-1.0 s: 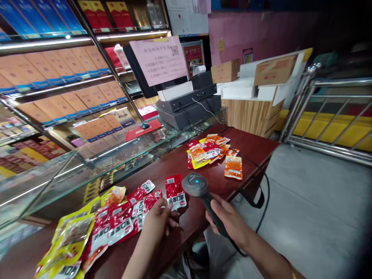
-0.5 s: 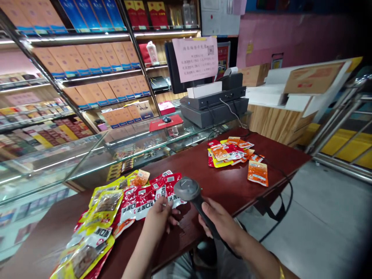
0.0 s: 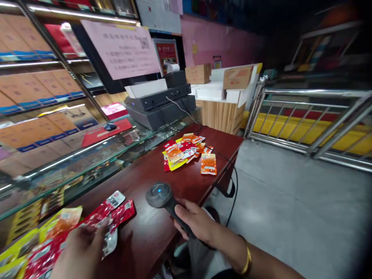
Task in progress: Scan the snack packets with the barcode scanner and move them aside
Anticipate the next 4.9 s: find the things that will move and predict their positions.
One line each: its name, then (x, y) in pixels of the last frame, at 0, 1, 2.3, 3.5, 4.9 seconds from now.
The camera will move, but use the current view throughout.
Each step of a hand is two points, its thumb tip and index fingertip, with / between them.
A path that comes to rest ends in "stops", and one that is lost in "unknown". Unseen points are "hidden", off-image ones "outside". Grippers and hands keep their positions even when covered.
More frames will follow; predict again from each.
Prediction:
gray handheld barcode scanner: (168, 205) (217, 181) (138, 214) (182, 176) (191, 182)
orange snack packet: (209, 164) (197, 173) (75, 227) (83, 224) hidden
orange snack packet: (174, 153) (174, 153) (174, 153) (151, 160) (83, 222)
yellow snack packet: (176, 164) (176, 164) (176, 164) (176, 164) (170, 158)
left hand: (108, 220)/(98, 234) (197, 179)/(190, 173) (94, 222)/(75, 221) (150, 166)/(147, 172) (174, 162)/(166, 165)
right hand: (176, 205)/(168, 210) (224, 182)/(215, 185) (143, 214)/(142, 221) (187, 176)/(183, 183) (196, 183)/(189, 186)

